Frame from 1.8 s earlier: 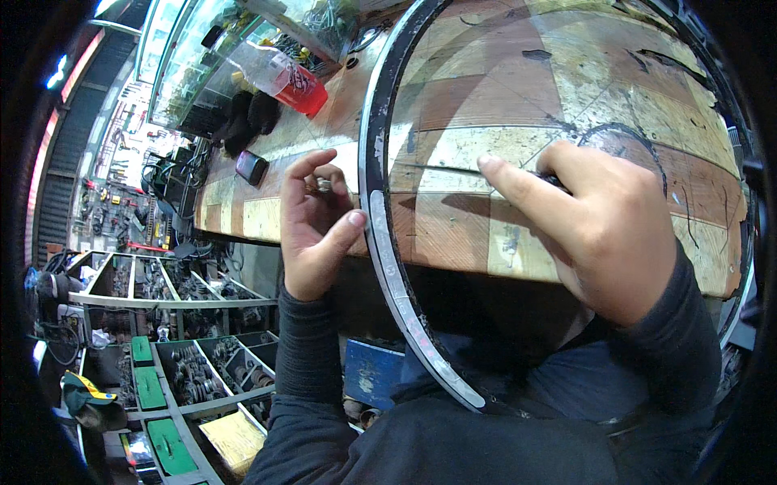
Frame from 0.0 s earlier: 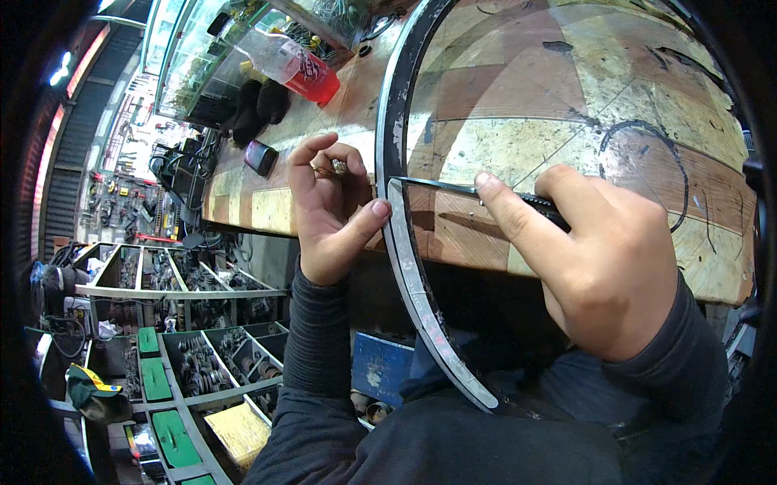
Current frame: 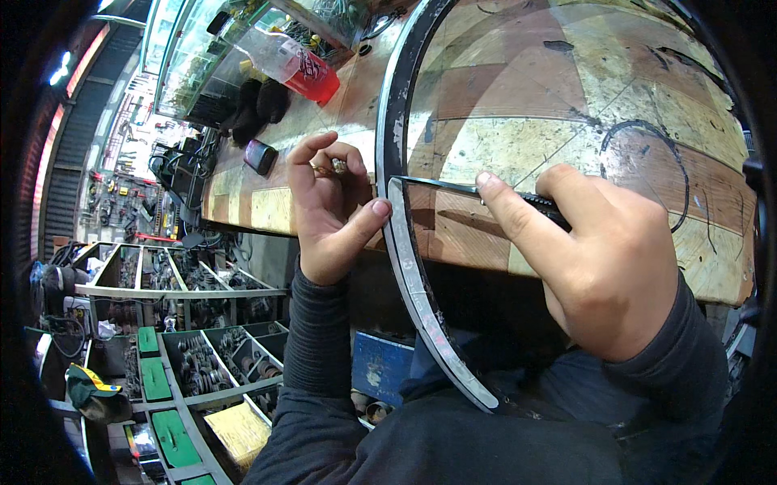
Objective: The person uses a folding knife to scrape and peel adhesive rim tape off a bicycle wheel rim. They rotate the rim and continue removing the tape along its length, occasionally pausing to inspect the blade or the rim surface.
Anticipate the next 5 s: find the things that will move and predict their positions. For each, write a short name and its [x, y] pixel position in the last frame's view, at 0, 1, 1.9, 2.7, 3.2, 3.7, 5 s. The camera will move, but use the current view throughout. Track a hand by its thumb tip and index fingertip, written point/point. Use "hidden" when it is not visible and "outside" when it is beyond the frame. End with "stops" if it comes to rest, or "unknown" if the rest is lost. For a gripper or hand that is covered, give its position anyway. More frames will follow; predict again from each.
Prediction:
black and silver bicycle wheel rim: [399, 230] [404, 234] [418, 237] [401, 232] [400, 232] [401, 241] [401, 241]
black folding knife: [504, 195] [538, 142] [520, 124] [515, 174] [513, 166] [509, 166] [492, 195]
small crumpled wad of white tape: [339, 166] [337, 159] hidden [344, 157] [341, 157] [324, 231] hidden
left hand: [389, 205]/[329, 126] [381, 194]/[330, 123] [340, 135]/[330, 87] [371, 172]/[339, 123] [366, 172]/[333, 124] [305, 241]/[333, 166] [326, 218]/[337, 190]
right hand: [548, 233]/[503, 179] [616, 186]/[565, 128] [587, 165]/[552, 126] [546, 220]/[515, 188] [549, 216]/[511, 180] [556, 218]/[510, 189] [528, 247]/[494, 227]

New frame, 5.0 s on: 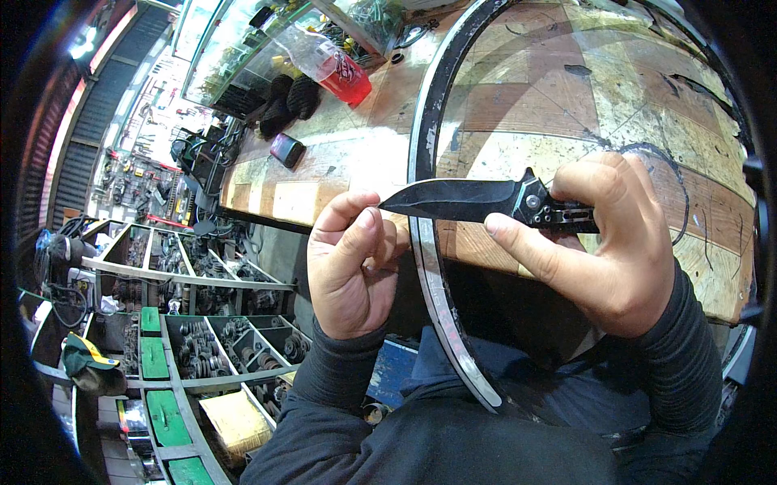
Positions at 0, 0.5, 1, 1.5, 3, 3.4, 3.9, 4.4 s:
black folding knife: [510, 201] [511, 201] [521, 207] [524, 212] [526, 216] [527, 211] [531, 201] [532, 201]
left hand: [358, 212]/[369, 188] [335, 214]/[355, 190] [286, 248]/[327, 206] [282, 258]/[323, 219] [280, 257]/[324, 221] [299, 260]/[370, 203] [276, 260]/[336, 182] [287, 271]/[345, 176]
right hand: [538, 251]/[510, 229] [543, 255]/[513, 229] [556, 263]/[517, 252] [561, 264]/[525, 257] [564, 265]/[524, 262] [563, 265]/[527, 260] [568, 260]/[526, 247] [571, 260]/[527, 245]

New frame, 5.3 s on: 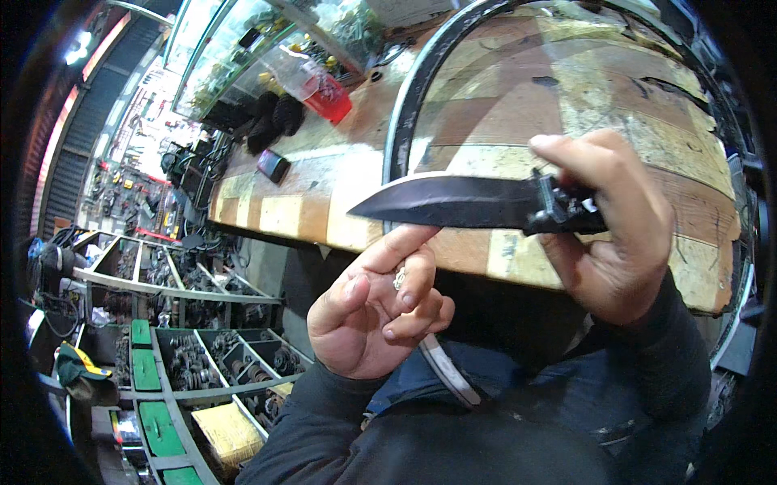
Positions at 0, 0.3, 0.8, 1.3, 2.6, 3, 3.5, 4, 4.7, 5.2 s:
black folding knife: [516, 204] [496, 209] [486, 216] [472, 255] [478, 253] [542, 153] [563, 218] [546, 242] [603, 207] [585, 220]
small crumpled wad of white tape: [399, 278] [430, 275] [448, 280] hidden hidden [505, 217] [449, 340] [445, 358] [478, 314] [472, 297]
left hand: [341, 277]/[431, 210] [362, 263]/[472, 219] [387, 258]/[438, 276] [349, 262]/[443, 184] [313, 228]/[442, 172] [310, 234]/[459, 167] [410, 341]/[485, 218] [406, 377]/[487, 198] [458, 350]/[408, 204] [467, 311]/[460, 268]
right hand: [547, 211]/[537, 142] [537, 229]/[526, 188] [537, 229]/[516, 183] [512, 257]/[493, 195] [507, 248]/[487, 172] [517, 233]/[532, 121] [472, 382]/[484, 240] [459, 387]/[474, 277] [488, 342]/[507, 215] [494, 317]/[505, 204]

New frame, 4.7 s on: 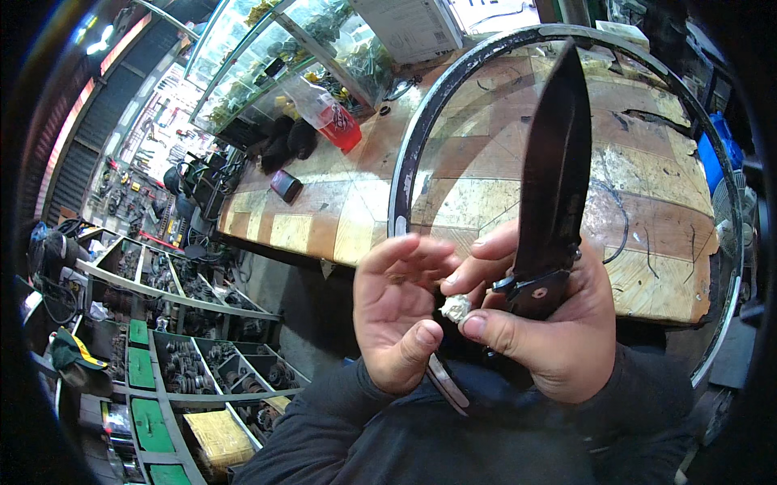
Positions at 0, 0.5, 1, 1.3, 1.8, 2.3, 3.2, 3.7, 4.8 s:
black and silver bicycle wheel rim: [398, 226] [398, 226] [398, 226] [398, 226] [398, 226] [398, 226] [402, 304] [402, 283] [370, 267]
black folding knife: [549, 224] [541, 236] [567, 171] [523, 192] [472, 231] [472, 231] [472, 231] [558, 192] [681, 212]
small crumpled wad of white tape: [455, 308] [455, 301] [313, 300] [339, 303] [305, 446] hidden hidden hidden hidden
left hand: [441, 340]/[406, 225] [450, 313]/[447, 278] [321, 309]/[307, 285] [346, 318]/[338, 289] [332, 471]/[340, 408] [294, 441]/[300, 408] [451, 342]/[432, 296] [445, 330]/[442, 299] [404, 300]/[405, 286]
right hand: [464, 332]/[480, 233] [472, 317]/[483, 226] [597, 183]/[586, 160] [538, 205]/[515, 165] [317, 470]/outside unknown

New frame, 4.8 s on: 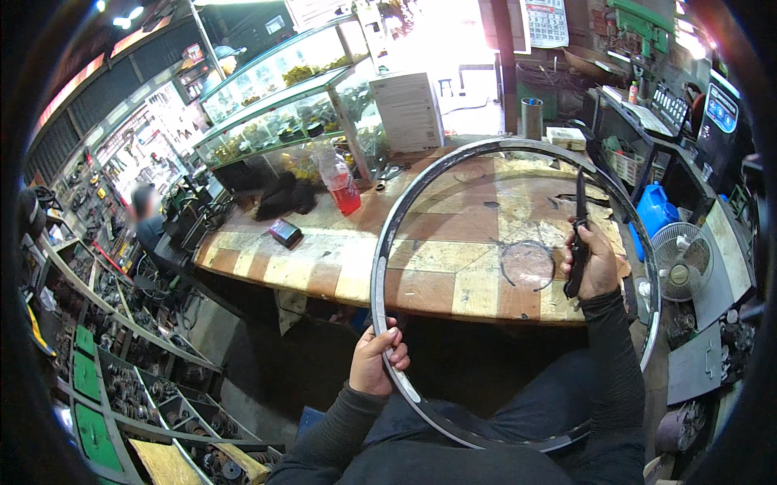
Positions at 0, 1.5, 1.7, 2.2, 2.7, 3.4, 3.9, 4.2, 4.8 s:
black and silver bicycle wheel rim: [379, 295] [392, 308] [388, 302] [373, 298] [378, 290] [371, 289] stops
black folding knife: [579, 236] [583, 266] [585, 251] [583, 256] [565, 249] [485, 332] [452, 366] stops
left hand: [391, 331]/[391, 321] [409, 326]/[406, 312] [403, 323]/[402, 309] [372, 335]/[380, 315] [372, 334]/[385, 306] [364, 339]/[375, 311] [368, 337]/[377, 307] [351, 331]/[378, 307] [354, 328]/[335, 296]
right hand: [583, 226]/[572, 219] [595, 237]/[587, 227] [590, 234]/[583, 228] [579, 246]/[568, 230] [584, 247]/[571, 227] [508, 353]/[489, 323] [469, 382]/[452, 359] [470, 384]/[453, 362] [473, 384]/[451, 354]

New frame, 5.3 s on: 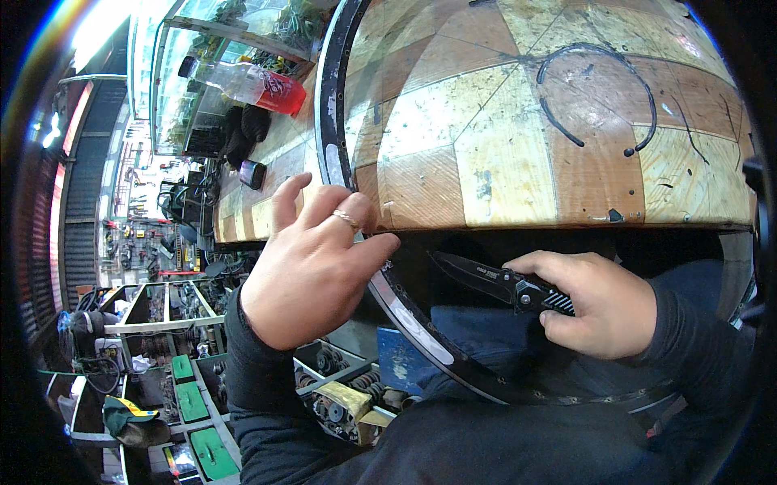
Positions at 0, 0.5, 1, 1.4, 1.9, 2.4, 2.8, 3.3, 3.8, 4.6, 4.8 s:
black and silver bicycle wheel rim: [335, 170] [329, 151] [330, 158] [330, 153] [348, 198] stops
black folding knife: [510, 286] [505, 290] [495, 309] [490, 311] [465, 317] [459, 315] [460, 316] [456, 317] [449, 323] stops
left hand: [361, 261]/[381, 244] [365, 259]/[376, 256] [372, 264]/[372, 252] [364, 250]/[385, 238] [370, 264]/[310, 220] [367, 272]/[311, 228] [365, 274]/[312, 229] stops
right hand: [547, 318]/[510, 273] [542, 318]/[508, 275] [533, 339]/[495, 284] [534, 340]/[492, 285] [512, 350]/[464, 291] [499, 347]/[452, 284] [498, 349]/[456, 287] [492, 354]/[450, 288] [479, 361]/[446, 300] [470, 354]/[439, 297] [470, 351]/[438, 294]

